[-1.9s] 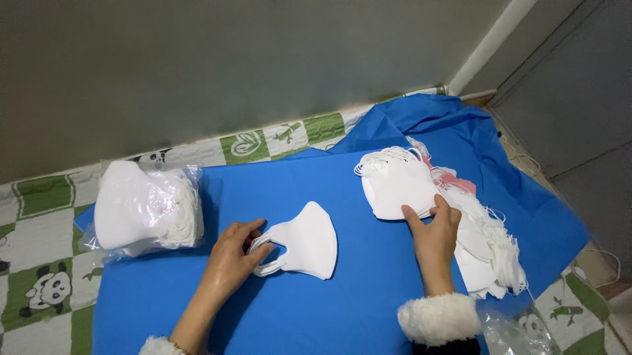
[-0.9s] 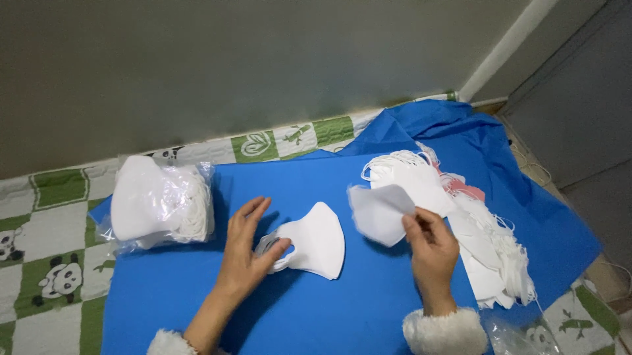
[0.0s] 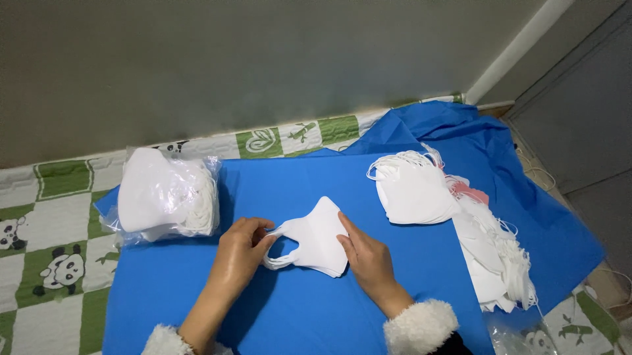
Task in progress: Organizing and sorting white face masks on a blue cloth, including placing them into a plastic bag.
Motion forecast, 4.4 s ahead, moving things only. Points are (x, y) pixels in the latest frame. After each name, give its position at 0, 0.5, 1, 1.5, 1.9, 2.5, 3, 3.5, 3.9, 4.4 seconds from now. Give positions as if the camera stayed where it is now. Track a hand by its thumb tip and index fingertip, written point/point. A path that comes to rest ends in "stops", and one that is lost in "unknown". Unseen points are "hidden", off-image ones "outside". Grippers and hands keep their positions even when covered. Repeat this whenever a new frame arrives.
white face mask: (417, 194) (417, 194) (417, 194) (417, 193) (416, 198) (332, 239) (317, 237) stops
left hand: (273, 239)/(273, 227) (272, 239)/(274, 227) (282, 236)/(272, 222) (282, 237)/(272, 224) (284, 237)/(272, 221) (282, 242)/(285, 231) (275, 238)/(273, 233) (272, 241)/(273, 228) stops
right hand: (340, 237)/(342, 214) (338, 237)/(334, 221) (430, 204)/(456, 200) (418, 208)/(446, 199) (435, 206)/(443, 201) (358, 234)/(360, 214) (339, 232)/(339, 216) (338, 231)/(335, 218) (392, 212)/(396, 198) (417, 209)/(450, 199)

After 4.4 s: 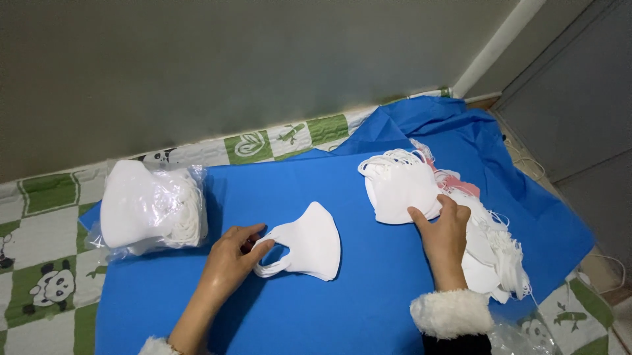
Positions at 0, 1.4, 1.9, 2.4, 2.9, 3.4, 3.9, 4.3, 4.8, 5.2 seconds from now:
white face mask: (404, 193) (396, 213) (324, 252) (311, 241) stops
white face mask: hidden hidden (404, 194) (404, 194) (404, 194) (404, 194) (404, 194) (399, 197) (401, 200) (329, 244)
left hand: (273, 244)/(263, 229) (274, 238)/(257, 209) (285, 250)/(287, 248) (267, 242)/(267, 230) (268, 247)/(270, 232) (271, 250)/(270, 224) (277, 247)/(270, 224) (278, 249)/(272, 224) (282, 246)/(268, 220) (294, 258)/(292, 237)
right hand: (408, 208)/(440, 197) (424, 215)/(429, 202) (351, 238)/(343, 230) (333, 241)/(330, 223) (333, 242)/(332, 226) (377, 220)/(379, 206) (407, 212)/(436, 204) (410, 212)/(424, 212) (423, 208)/(432, 203) (359, 245)/(366, 222)

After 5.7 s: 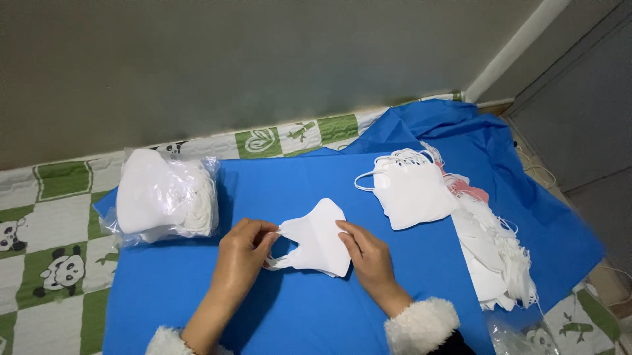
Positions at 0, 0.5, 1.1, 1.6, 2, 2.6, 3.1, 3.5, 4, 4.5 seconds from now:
white face mask: (414, 195) (414, 195) (413, 196) (411, 194) (403, 203) (322, 237) (320, 240) (319, 240) (324, 240) (324, 240)
left hand: (276, 237)/(275, 231) (275, 242)/(276, 222) (284, 241)/(277, 224) (285, 239)/(278, 224) (290, 236)/(278, 208) (278, 237)/(279, 230) (278, 241)/(278, 225) (275, 243)/(278, 228) (283, 243)/(275, 221) (285, 243)/(276, 223)
right hand: (340, 237)/(338, 223) (338, 236)/(337, 222) (422, 208)/(449, 195) (411, 210)/(432, 209) (427, 219)/(430, 209) (347, 237)/(349, 211) (341, 240)/(345, 213) (341, 241)/(340, 221) (401, 212)/(404, 205) (419, 212)/(449, 205)

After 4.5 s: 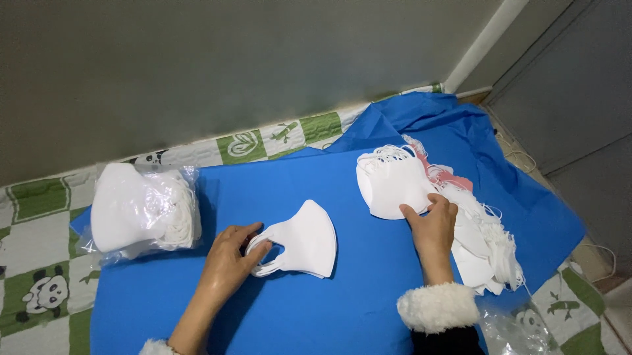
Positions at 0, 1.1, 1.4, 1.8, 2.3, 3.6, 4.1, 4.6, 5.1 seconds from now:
white face mask: (400, 188) (399, 197) (407, 198) (401, 201) (317, 253) (302, 243) stops
left hand: (270, 246)/(260, 228) (273, 249)/(261, 227) (272, 249)/(260, 227) (274, 246)/(250, 209) (279, 253)/(283, 250) (261, 249)/(263, 232) stops
right hand: (402, 206)/(431, 197) (426, 200)/(438, 182) (436, 202)/(447, 189) (436, 211)/(435, 202) (345, 238)/(349, 221) (324, 241)/(321, 227) (419, 208)/(442, 193) (403, 210)/(435, 194) (409, 216)/(436, 184)

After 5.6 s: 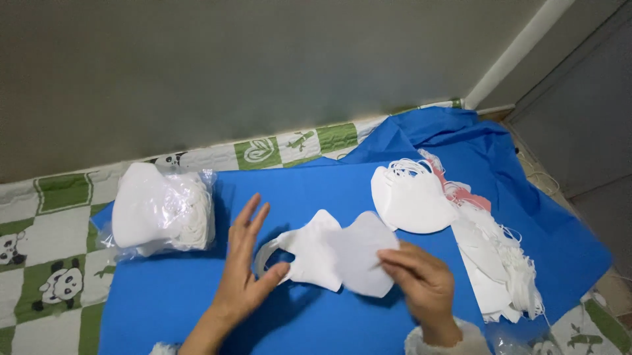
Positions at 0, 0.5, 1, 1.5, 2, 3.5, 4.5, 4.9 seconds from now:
white face mask: (362, 254) (319, 252) (313, 251) (314, 251) (319, 246) (319, 246) (319, 246) hidden
white face mask: (418, 203) (418, 203) (418, 203) (418, 203) (418, 203) (422, 207) (341, 273) (318, 249)
left hand: (275, 264)/(264, 232) (272, 259)/(269, 236) (266, 262)/(274, 237) (278, 262)/(279, 228) (283, 259)/(283, 232) (287, 262)/(283, 232) (306, 274)/(304, 269) (271, 253)/(271, 243)
right hand: (398, 242)/(400, 226) (352, 250)/(351, 231) (335, 250)/(335, 232) (335, 253)/(333, 233) (424, 221)/(458, 210) (445, 218)/(462, 198) (364, 261)/(375, 233) (339, 261)/(336, 235)

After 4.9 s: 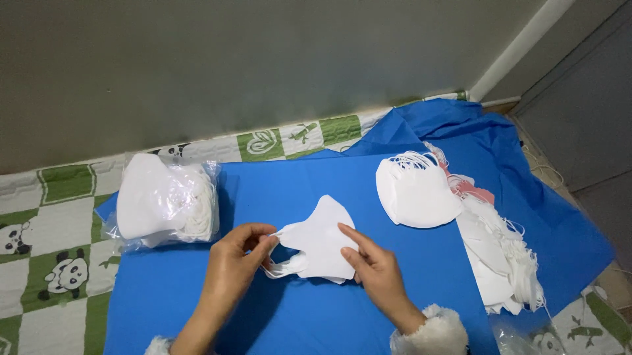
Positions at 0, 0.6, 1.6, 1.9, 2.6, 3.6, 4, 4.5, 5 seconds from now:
white face mask: (421, 197) (421, 197) (421, 197) (421, 196) (406, 209) (322, 247) stops
left hand: (276, 243)/(276, 233) (275, 247)/(278, 229) (288, 253)/(281, 225) (290, 253)/(282, 225) (292, 243)/(276, 206) (276, 243)/(276, 233) (279, 250)/(278, 225) (273, 245)/(275, 234) (281, 255)/(275, 217)
right hand: (344, 251)/(341, 226) (337, 258)/(340, 229) (437, 212)/(467, 204) (431, 213)/(460, 203) (427, 223)/(429, 213) (346, 239)/(340, 222) (342, 242)/(340, 222) (339, 241)/(334, 225) (425, 210)/(441, 195)

